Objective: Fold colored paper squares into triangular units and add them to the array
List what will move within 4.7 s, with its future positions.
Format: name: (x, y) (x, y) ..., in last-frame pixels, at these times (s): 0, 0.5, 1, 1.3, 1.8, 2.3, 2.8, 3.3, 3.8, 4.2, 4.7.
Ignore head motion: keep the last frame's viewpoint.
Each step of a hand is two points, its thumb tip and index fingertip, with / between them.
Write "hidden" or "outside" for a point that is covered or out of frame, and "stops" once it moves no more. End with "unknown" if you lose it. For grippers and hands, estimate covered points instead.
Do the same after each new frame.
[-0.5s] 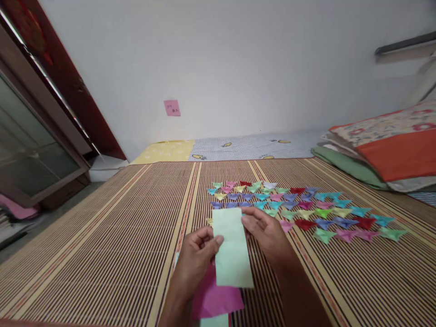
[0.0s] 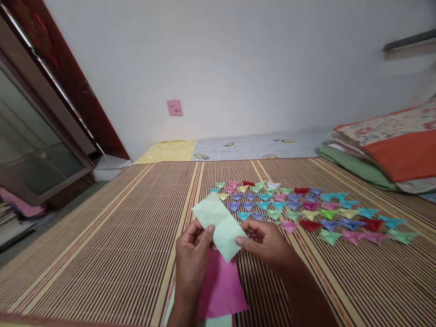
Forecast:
light green paper square: (220, 227) (228, 230) (230, 231) (228, 234) (224, 235) (241, 245) (240, 267) (239, 260) (237, 253) (214, 227) (215, 223)
left hand: (216, 224)/(214, 229) (225, 229)/(227, 236) (225, 231)/(232, 228) (218, 227)/(230, 229) (227, 238)/(225, 242) (223, 236)/(228, 237) (222, 239)/(231, 238) (243, 253)/(237, 252) (236, 243)/(244, 250) (209, 223)/(213, 220) (216, 226)/(216, 232)
right hand: (234, 237)/(235, 240) (244, 222)/(243, 235) (239, 229)/(241, 238) (232, 236)/(236, 242) (234, 230)/(240, 242) (257, 224)/(252, 225) (246, 236)/(245, 239) (243, 226)/(244, 225) (235, 229)/(233, 216) (231, 235)/(232, 234) (244, 226)/(234, 214)

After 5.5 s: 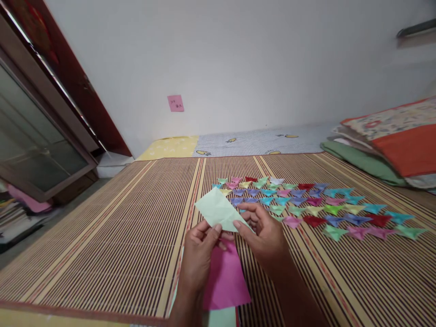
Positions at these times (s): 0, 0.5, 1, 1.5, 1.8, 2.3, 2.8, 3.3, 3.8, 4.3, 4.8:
light green paper square: (220, 211) (227, 215) (226, 224) (222, 223) (225, 225) (222, 224) (220, 223) (233, 245) (231, 241) stops
left hand: (226, 223)/(227, 221) (220, 223)/(220, 216) (214, 221)/(215, 219) (222, 226)/(220, 215) (231, 228)/(228, 226) (225, 225)/(226, 219) (223, 225)/(224, 219) (238, 245)/(238, 246) (234, 231)/(236, 218) (224, 228)/(230, 218) (233, 244)/(237, 222)
right hand: (235, 221)/(237, 212) (238, 224)/(237, 202) (240, 231)/(233, 237) (238, 226)/(238, 234) (239, 224)/(240, 221) (239, 227)/(246, 239) (248, 219)/(246, 238) (230, 234)/(229, 240) (229, 232)/(233, 239) (233, 245)/(232, 237) (236, 238)/(227, 239)

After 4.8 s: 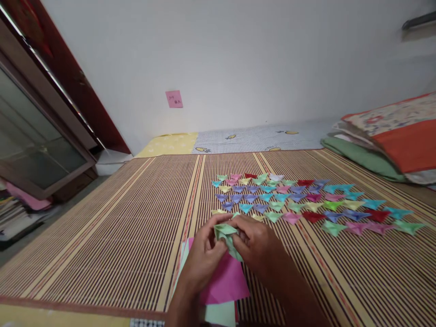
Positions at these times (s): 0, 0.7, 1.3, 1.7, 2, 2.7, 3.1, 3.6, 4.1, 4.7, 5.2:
light green paper square: (228, 238) (225, 232) (228, 225) (230, 235) (232, 239) (240, 239) (229, 228) (221, 228) (225, 236) (219, 231) (222, 239)
left hand: (232, 240)/(236, 218) (226, 228)/(224, 215) (229, 231)/(218, 200) (228, 225)/(229, 224) (231, 230)/(236, 238) (231, 226)/(241, 248) (220, 225)/(221, 207) (204, 216)/(221, 216) (216, 226)/(226, 222) (223, 228)/(221, 229) (216, 222)/(226, 230)
right hand: (235, 234)/(226, 235) (242, 221)/(224, 222) (234, 216)/(236, 222) (233, 218)/(235, 224) (231, 222)/(231, 229) (241, 209)/(241, 220) (238, 215)/(244, 229) (235, 228)/(227, 217) (231, 222)/(228, 227) (225, 221)/(228, 228) (225, 223)/(227, 230)

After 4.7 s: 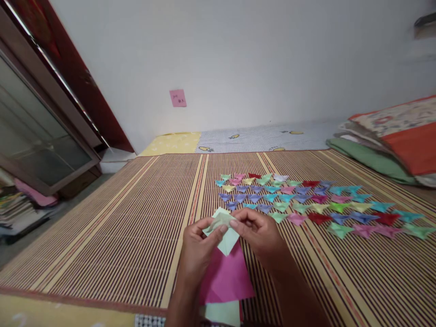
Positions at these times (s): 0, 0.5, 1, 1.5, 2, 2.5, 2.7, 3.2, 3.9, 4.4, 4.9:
light green paper square: (225, 230) (227, 238) (228, 241) (227, 242) (227, 242) (228, 243) (227, 241) (227, 240) (229, 237) (228, 240) (223, 234)
left hand: (229, 227)/(226, 228) (222, 220)/(231, 229) (226, 225)/(230, 244) (232, 233)/(234, 240) (232, 232)/(231, 241) (233, 232)/(231, 243) (236, 235)/(232, 240) (231, 234)/(221, 232) (223, 223)/(215, 229) (232, 233)/(224, 228) (225, 228)/(223, 232)
right hand: (230, 220)/(233, 227) (230, 222)/(233, 229) (231, 226)/(234, 231) (230, 225)/(234, 226) (231, 224)/(233, 233) (230, 224)/(232, 234) (231, 223)/(235, 235) (231, 222)/(232, 232) (235, 219)/(241, 229) (232, 222)/(239, 229) (224, 232)/(230, 237)

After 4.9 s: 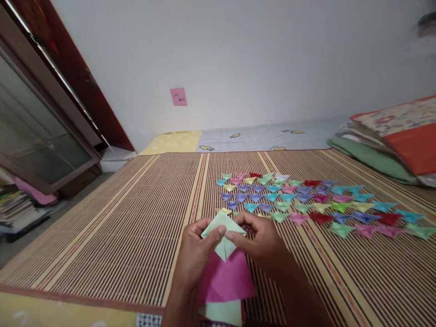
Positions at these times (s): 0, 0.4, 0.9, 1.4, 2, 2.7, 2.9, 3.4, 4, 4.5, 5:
light green paper square: (224, 233) (220, 230) (230, 238) (238, 238) (225, 225) (220, 215) (223, 215) (223, 226) (218, 226) (222, 217) (223, 221)
left hand: (226, 227)/(224, 231) (221, 223)/(219, 227) (235, 230)/(230, 242) (228, 227)/(227, 246) (225, 223)/(225, 220) (218, 217)/(213, 217) (224, 221)/(219, 218) (223, 226)/(220, 223) (221, 227)/(220, 233) (221, 220)/(222, 225) (226, 224)/(227, 239)
right hand: (225, 231)/(232, 236) (231, 225)/(234, 235) (228, 221)/(231, 233) (235, 217)/(239, 228) (229, 221)/(232, 224) (226, 231)/(221, 212) (228, 219)/(228, 225) (237, 221)/(228, 225) (229, 223)/(230, 229) (230, 218)/(233, 228) (228, 222)/(231, 230)

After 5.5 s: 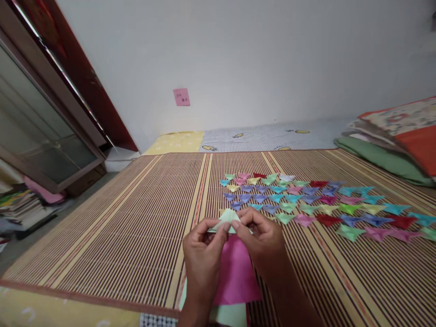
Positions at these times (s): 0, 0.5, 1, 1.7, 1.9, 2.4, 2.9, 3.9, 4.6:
light green paper square: (228, 222) (232, 218) (230, 224) (226, 227) (225, 230) (222, 226) (228, 233) (232, 223) (237, 234)
left hand: (230, 222)/(228, 228) (226, 219)/(222, 224) (226, 222)/(228, 228) (225, 224)/(230, 231) (226, 223)/(228, 234) (213, 217)/(215, 225) (230, 226)/(230, 227) (232, 225)/(227, 231) (242, 234)/(242, 249)
right hand: (234, 221)/(241, 234) (239, 217)/(246, 230) (234, 222)/(241, 234) (230, 227)/(234, 238) (228, 229)/(235, 242) (231, 226)/(233, 221) (224, 234)/(231, 239) (235, 223)/(236, 227) (237, 219)/(242, 235)

